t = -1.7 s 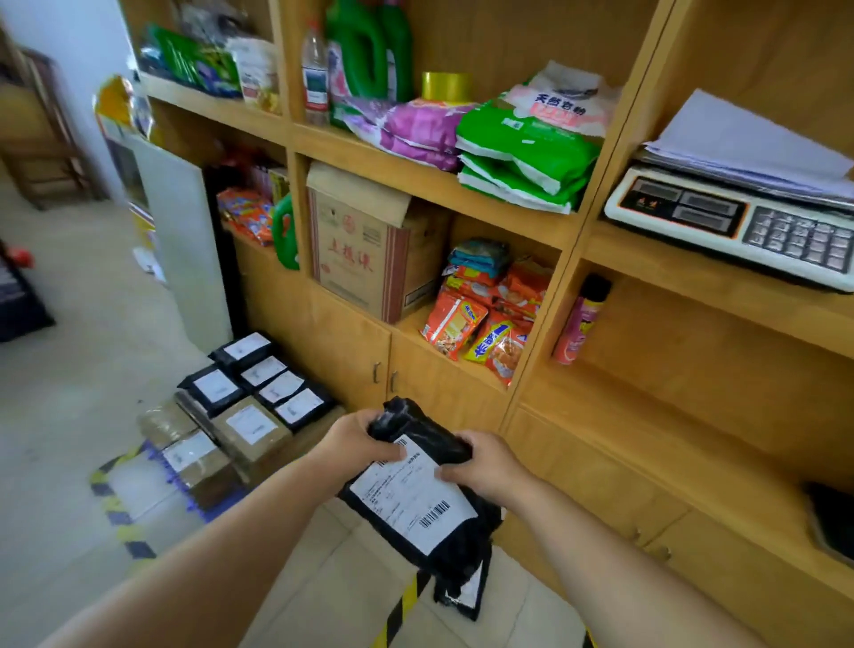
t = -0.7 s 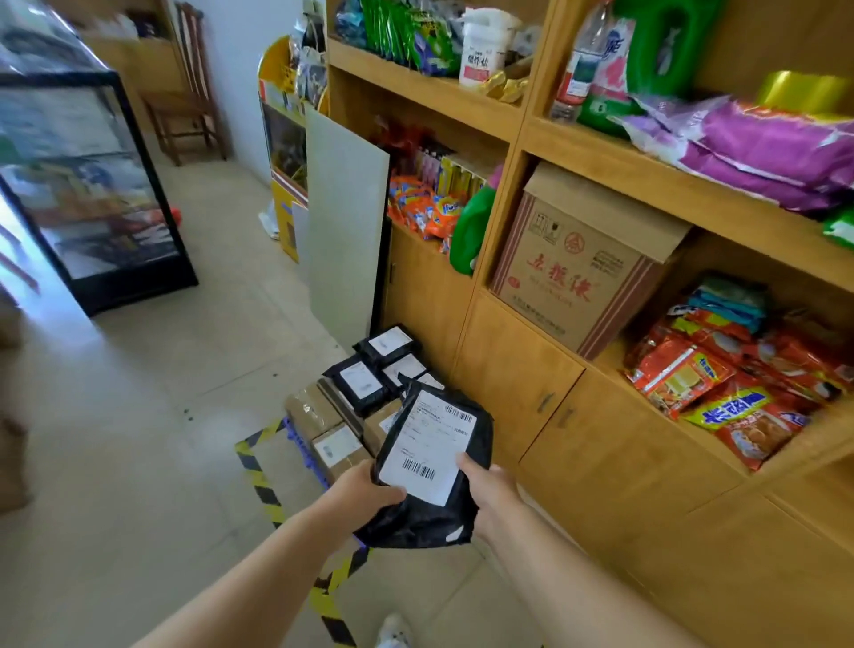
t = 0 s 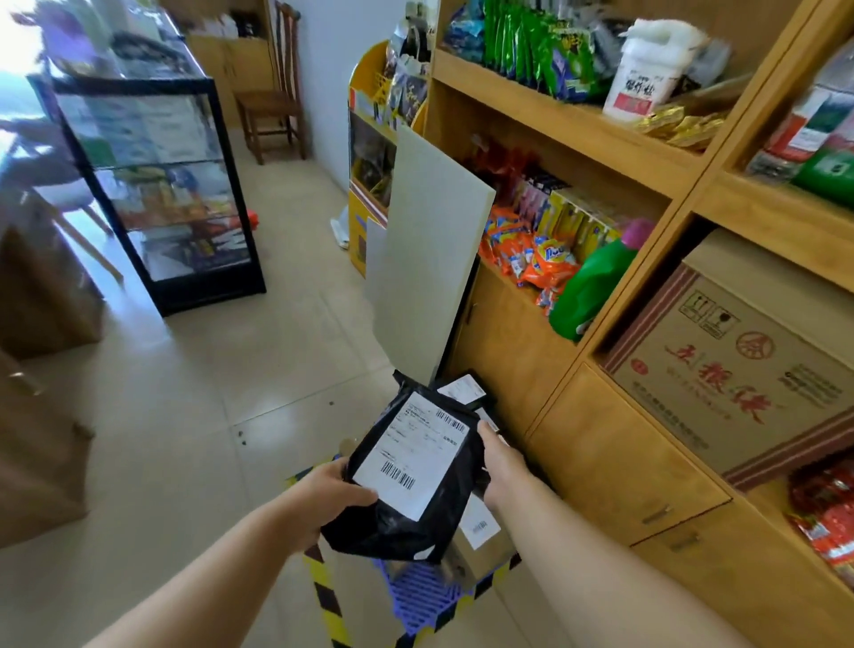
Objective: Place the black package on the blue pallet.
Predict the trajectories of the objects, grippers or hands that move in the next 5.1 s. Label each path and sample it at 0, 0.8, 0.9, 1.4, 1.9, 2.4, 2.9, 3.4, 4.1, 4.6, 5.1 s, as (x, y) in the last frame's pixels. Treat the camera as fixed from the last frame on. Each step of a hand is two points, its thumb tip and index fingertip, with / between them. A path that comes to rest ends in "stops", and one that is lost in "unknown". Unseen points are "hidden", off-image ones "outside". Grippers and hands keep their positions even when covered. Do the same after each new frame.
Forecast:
black plastic package with white label: (407, 470) (358, 374) (367, 372) (393, 338) (421, 352) (457, 419) (475, 428) (470, 437) (470, 432) stops
left hand: (375, 503)/(378, 482) (321, 376)/(328, 366) (335, 370)/(341, 362) (364, 329)/(370, 324) (402, 332)/(407, 328) (439, 373)/(443, 363) (469, 389)/(475, 380) (461, 411)/(473, 387) (457, 412)/(473, 387) (450, 418)/(472, 387) (449, 418)/(472, 390)
right hand: (472, 414)/(463, 436) (362, 373)/(382, 397) (361, 375)/(388, 395) (395, 342)/(407, 354) (417, 356)/(422, 366) (455, 421)/(460, 424) (474, 435)/(479, 434) (466, 437)/(477, 445) (461, 411)/(477, 407) (462, 410)/(475, 407) (471, 402)/(486, 403)

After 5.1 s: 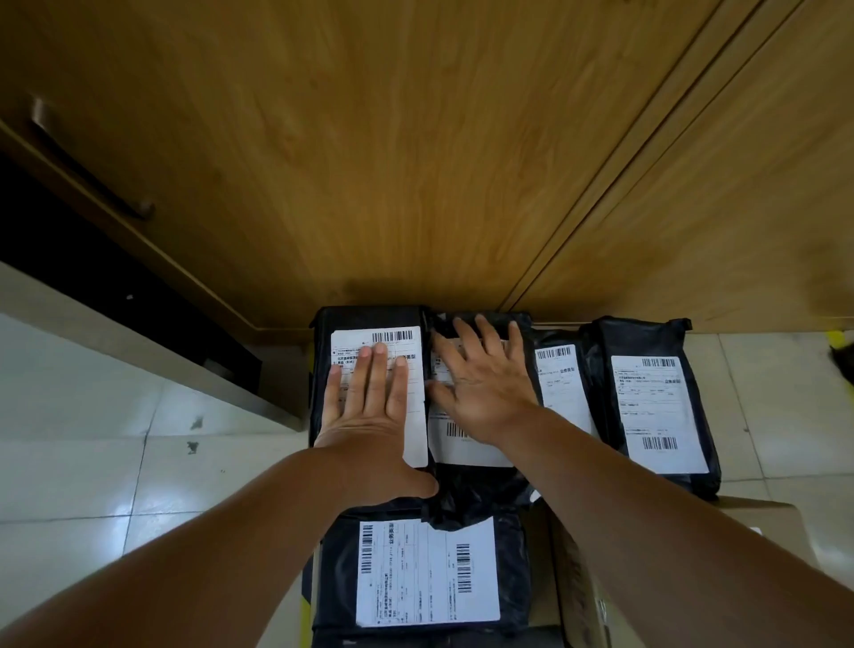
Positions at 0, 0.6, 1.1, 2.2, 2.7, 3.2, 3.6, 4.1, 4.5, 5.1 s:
left hand: (440, 477)/(395, 352) (441, 482)/(396, 351) (418, 450)/(429, 321) unknown
right hand: (428, 378)/(435, 326) (455, 423)/(487, 356) (623, 483)/(679, 346) unknown

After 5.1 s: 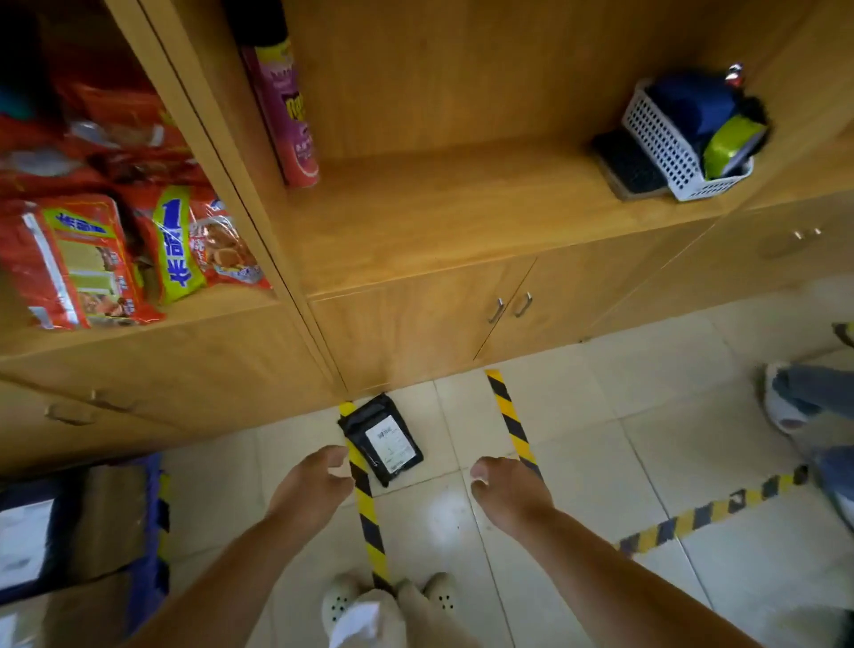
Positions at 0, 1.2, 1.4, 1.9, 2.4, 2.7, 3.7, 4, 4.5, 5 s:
black plastic package with yellowish-stained label: (383, 438) (381, 442) (385, 446) (394, 446) (403, 436) (407, 437) (276, 567) (216, 642) outside outside
left hand: (349, 475)/(346, 445) (375, 437)/(367, 410) (379, 441)/(370, 417) (383, 440)/(366, 423) (372, 426)/(336, 389) (390, 423)/(378, 367) (221, 631)/(227, 561) outside outside unknown
right hand: (479, 474)/(470, 466) (407, 464)/(414, 449) (405, 461)/(413, 448) (413, 448)/(421, 440) (423, 429)/(437, 424) (429, 420)/(440, 403) (263, 511)/(250, 461) (152, 579)/(175, 460) outside outside

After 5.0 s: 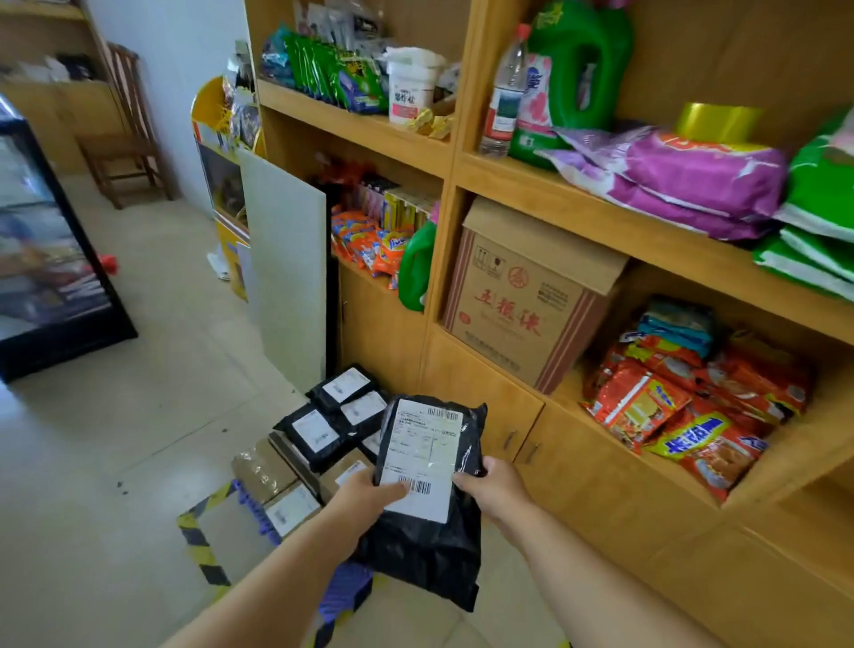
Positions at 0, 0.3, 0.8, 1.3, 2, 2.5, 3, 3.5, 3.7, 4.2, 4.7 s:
black plastic package with yellowish-stained label: (424, 492) (371, 452) (327, 384) (311, 326) (284, 326) (310, 378) (356, 431) (384, 443) (381, 441) (377, 424) (378, 435)
left hand: (409, 486)/(408, 475) (354, 449)/(352, 439) (313, 373)/(311, 373) (298, 320)/(298, 321) (275, 311)/(277, 310) (303, 364)/(305, 362) (349, 398)/(351, 398) (347, 421)/(364, 396) (343, 423)/(364, 397) (339, 425)/(360, 402) (337, 426)/(360, 404)
right hand: (450, 477)/(457, 472) (398, 439)/(406, 433) (358, 365)/(373, 368) (332, 324)/(338, 329) (299, 321)/(302, 331) (317, 373)/(321, 378) (355, 426)/(362, 433) (386, 439)/(398, 440) (382, 439)/(400, 439) (367, 406)/(388, 403) (361, 418)/(381, 415)

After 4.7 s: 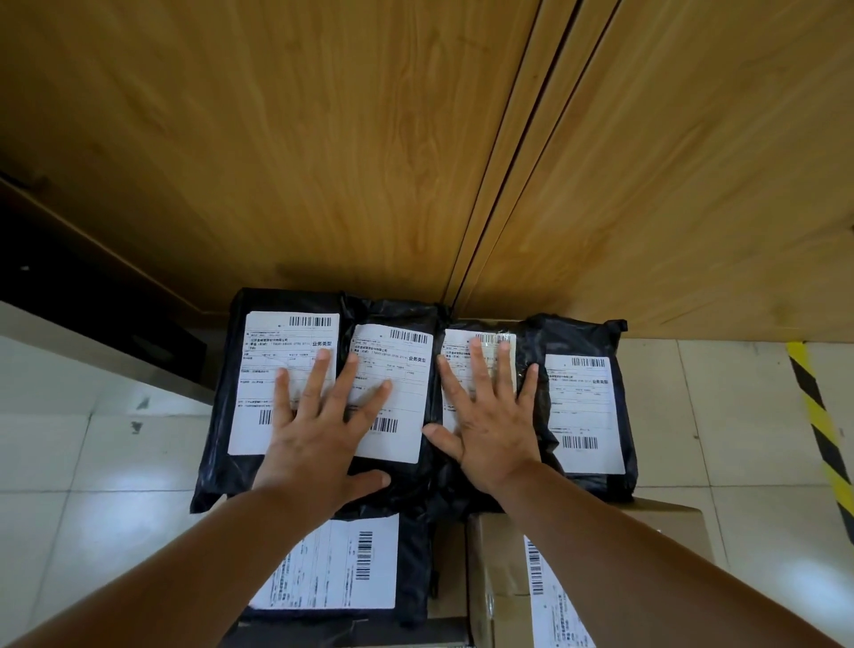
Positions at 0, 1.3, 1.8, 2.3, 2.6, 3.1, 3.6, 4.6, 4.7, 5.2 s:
rectangular black package with white label: (334, 565) (334, 565) (334, 565) (334, 565) (334, 565) (334, 565) (334, 565) (332, 597) (327, 617) (443, 581)
left hand: (382, 490)/(380, 383) (308, 506)/(287, 384) outside/(311, 555) (300, 641)/(233, 560) (272, 632)/(226, 577) (257, 626)/(249, 586) outside/(189, 642) outside outside (342, 549)/(318, 487)
right hand: (422, 417)/(444, 360) (542, 527)/(561, 424) outside/(543, 541) outside/(485, 576) outside/(431, 574) outside/(427, 565) outside/(445, 564) outside/(408, 556) outside/(408, 574) outside/(537, 522)

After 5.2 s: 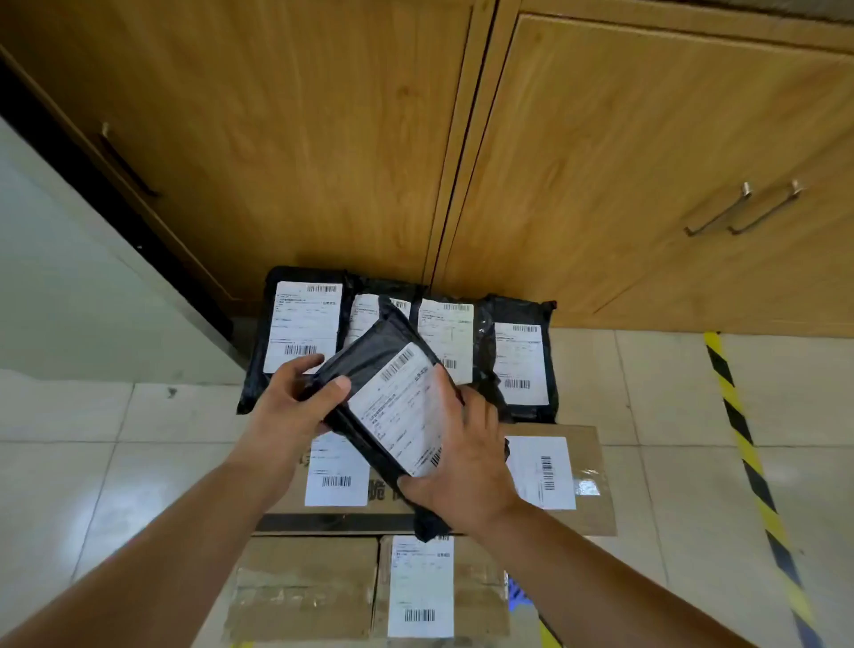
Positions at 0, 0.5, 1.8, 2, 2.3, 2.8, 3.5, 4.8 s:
rectangular black package with white label: (400, 414) (548, 334) (517, 347) stops
left hand: (344, 376)/(331, 355) (459, 395)/(470, 353) (339, 352)/(298, 296) (352, 349)/(307, 300) (383, 355)/(348, 297) (425, 386)/(427, 342) (321, 587)/(342, 496) (265, 608)/(236, 546)
right hand: (392, 477)/(445, 360) (520, 347)/(575, 303) (474, 364)/(523, 321) (471, 366)/(519, 322) (460, 360)/(500, 313) (441, 373)/(460, 327) (452, 491)/(496, 450) (449, 623)/(455, 569)

